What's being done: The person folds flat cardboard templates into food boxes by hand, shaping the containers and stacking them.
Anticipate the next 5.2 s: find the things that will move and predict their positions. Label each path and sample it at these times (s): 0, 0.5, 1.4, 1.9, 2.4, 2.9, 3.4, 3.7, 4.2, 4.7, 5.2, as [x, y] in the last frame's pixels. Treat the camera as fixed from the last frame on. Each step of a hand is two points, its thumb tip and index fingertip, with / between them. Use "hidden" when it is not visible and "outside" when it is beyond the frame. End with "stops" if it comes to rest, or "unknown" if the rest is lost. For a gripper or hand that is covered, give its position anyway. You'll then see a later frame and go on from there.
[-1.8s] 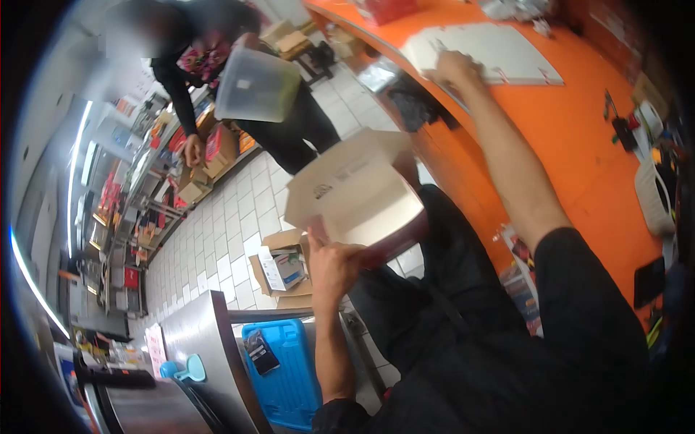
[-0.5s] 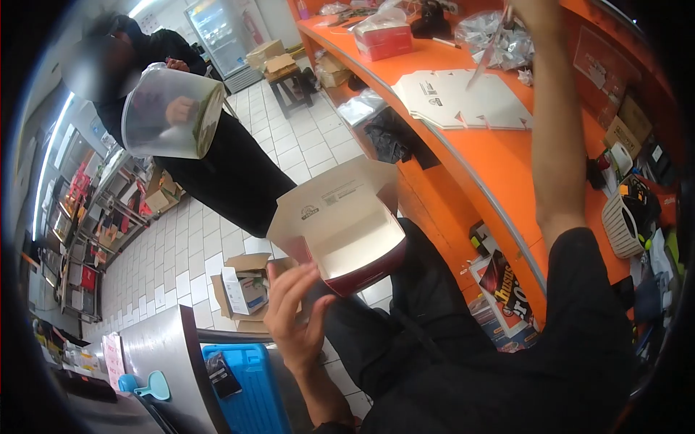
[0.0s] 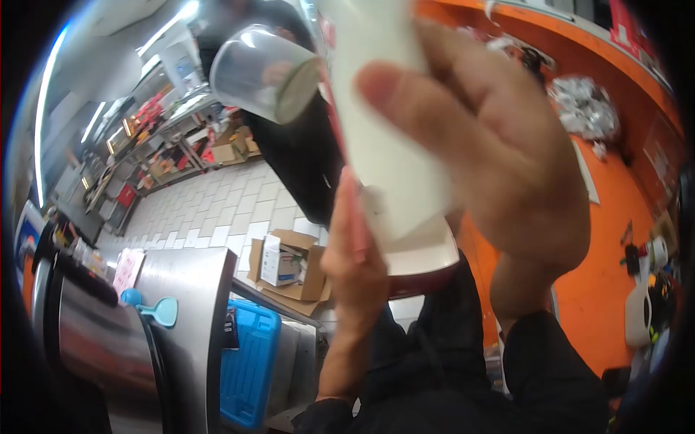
bunch of flat red-and-white box templates: [386, 130] [357, 294] [284, 291] [259, 287] [259, 290] [258, 335] [255, 297] [369, 189] [402, 188] [490, 180] [422, 275]
left hand: [377, 232]/[348, 201] [312, 355]/[314, 350] [297, 326]/[253, 326] [275, 322]/[256, 317] [275, 325]/[269, 313] [276, 346]/[275, 330] [288, 323]/[287, 308] [353, 259]/[354, 252] [433, 239]/[419, 226] [448, 297]/[442, 248] [341, 351]/[344, 291]
right hand: [401, 85]/[349, 47] [439, 324]/[430, 302] [352, 315]/[354, 282] [414, 342]/[389, 252] [405, 299]/[414, 267] [393, 334]/[394, 313] [366, 327]/[371, 319] [417, 295]/[421, 277] [521, 246]/[514, 227] [548, 248]/[538, 221] [490, 250]/[495, 232]

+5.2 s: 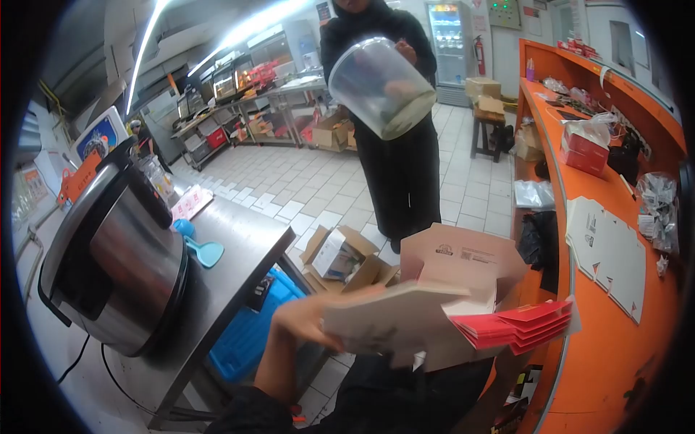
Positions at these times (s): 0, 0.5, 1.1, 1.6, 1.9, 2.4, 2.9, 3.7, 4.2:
bunch of flat red-and-white box templates: [445, 325] [426, 344] [413, 339] [526, 338] [613, 230] [609, 253] [608, 268] stops
red-and-white cardboard food box template: hidden hidden hidden hidden hidden hidden hidden [629, 245] [617, 142]
left hand: [338, 357]/[371, 308] [396, 377]/[425, 351] [377, 322]/[396, 310] [433, 308]/[458, 314] [406, 314]/[422, 319] [393, 325]/[403, 329] [375, 337]/[382, 338] [366, 335]/[372, 336] [356, 325]/[363, 324]
right hand: [520, 329]/[534, 314] [463, 339]/[502, 306] [397, 341]/[444, 323] [562, 332]/[561, 319] [632, 299]/[632, 288] [638, 289]/[644, 298] [667, 274]/[671, 278] [661, 259]/[668, 251] [645, 116]/[645, 106]

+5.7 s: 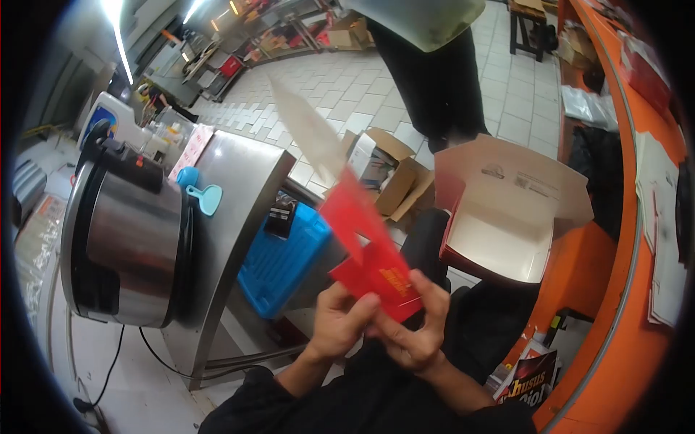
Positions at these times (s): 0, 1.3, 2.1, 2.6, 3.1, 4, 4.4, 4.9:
red-and-white cardboard food box template: [358, 228] [340, 326] [361, 300] [326, 304] [337, 315] [340, 350] [339, 321] [332, 305]
left hand: [370, 300]/[378, 283] [344, 376]/[356, 370] [320, 341]/[321, 323] [310, 351]/[298, 314] [291, 343]/[299, 329] [308, 388]/[320, 383] [294, 325]/[306, 312] [313, 317]/[325, 297]
right hand: [369, 327]/[374, 309] [353, 350]/[345, 335] [413, 338]/[430, 277] [354, 355]/[327, 363] [321, 347]/[307, 337] [329, 382]/[326, 366] [332, 379]/[326, 351] [354, 350]/[362, 342]

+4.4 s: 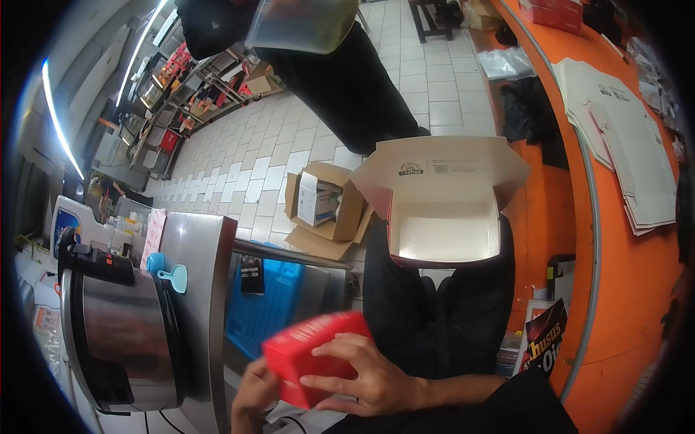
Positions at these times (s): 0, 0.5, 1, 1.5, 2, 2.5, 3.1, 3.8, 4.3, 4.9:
red-and-white cardboard food box template: [315, 353] [300, 341] [299, 332] [300, 312] [385, 295] [535, 217] [537, 258] [424, 236] [431, 247] [429, 238]
stack of folded red-and-white food boxes: [444, 212] [444, 212] [444, 212] [444, 212] [444, 212] [444, 212] [444, 221] [436, 169] [445, 181] [444, 228]
left hand: [281, 368]/[289, 354] [289, 355]/[294, 335] [287, 339]/[300, 325] [326, 338]/[329, 329] [339, 338]/[344, 331] [379, 275]/[369, 246] [408, 288]/[420, 281] [355, 241]/[362, 222] [375, 252]/[371, 222] [371, 248]/[366, 225]
right hand: [322, 405]/[303, 382] [333, 375]/[334, 366] [334, 367]/[321, 346] [335, 354]/[330, 322] [455, 282]/[451, 252] [571, 250]/[562, 225] [572, 256]/[568, 232] [474, 236]/[494, 209] [495, 260]/[500, 238] [491, 204]/[494, 205]

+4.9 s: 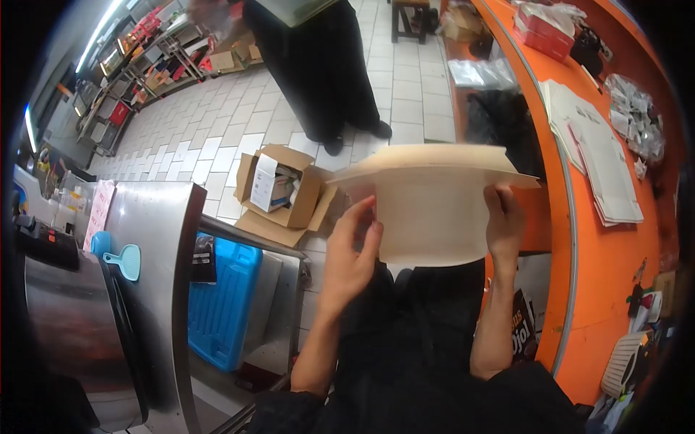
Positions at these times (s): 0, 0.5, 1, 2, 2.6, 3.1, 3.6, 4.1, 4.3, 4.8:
red-and-white cardboard food box template: [432, 217] [437, 203] [450, 223] [447, 220] [438, 223] [411, 200] [429, 200] [445, 203] [457, 206] [439, 206]
red-and-white cardboard food box template: hidden hidden hidden hidden hidden hidden hidden [626, 187] [626, 187] [616, 156]
stack of folded red-and-white food boxes: [432, 212] [433, 206] [443, 225] [442, 222] [438, 226] [410, 206] [427, 208] [444, 207] [455, 209] [437, 208]
left hand: [376, 224]/[369, 200] [362, 180]/[346, 154] [385, 196]/[385, 191] [384, 192]/[379, 183] [388, 188]/[380, 171] [384, 181]/[372, 164] [403, 250]/[417, 243] [440, 258]/[447, 252] [449, 279]/[460, 269] [431, 308]/[444, 291]
right hand: [488, 189]/[487, 192] [489, 194]/[488, 192] [377, 203]/[392, 211] [404, 218]/[402, 215] [498, 193]/[490, 193] [480, 186]/[481, 186] [487, 244]/[480, 222] [586, 164]/[593, 156] [588, 165]/[589, 163] [620, 156]/[621, 159]

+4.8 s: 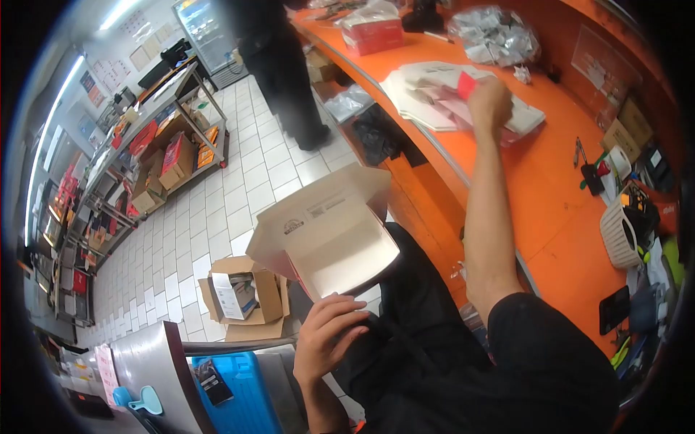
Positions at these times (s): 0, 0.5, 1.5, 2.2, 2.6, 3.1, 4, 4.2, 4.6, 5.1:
red-and-white cardboard food box template: [467, 92] [481, 53] [204, 347] [259, 379] [245, 362] [308, 371] [294, 384] [283, 364] [304, 424] [296, 417]
left hand: [366, 328]/[365, 311] [356, 338]/[352, 321] [220, 355]/[220, 334] [240, 386]/[239, 367] [264, 388]/[262, 367] [358, 415]/[349, 400] [316, 419]/[308, 409] [297, 418]/[288, 411] outside/[307, 430] outside
right hand: [477, 86]/[481, 88] [502, 71]/[506, 71] [311, 260]/[323, 219] [327, 401]/[279, 383] [314, 400]/[284, 384] [319, 379]/[297, 372] [331, 382]/[304, 305] [333, 391]/[302, 372] [320, 414]/[299, 409] [301, 423]/[287, 419]

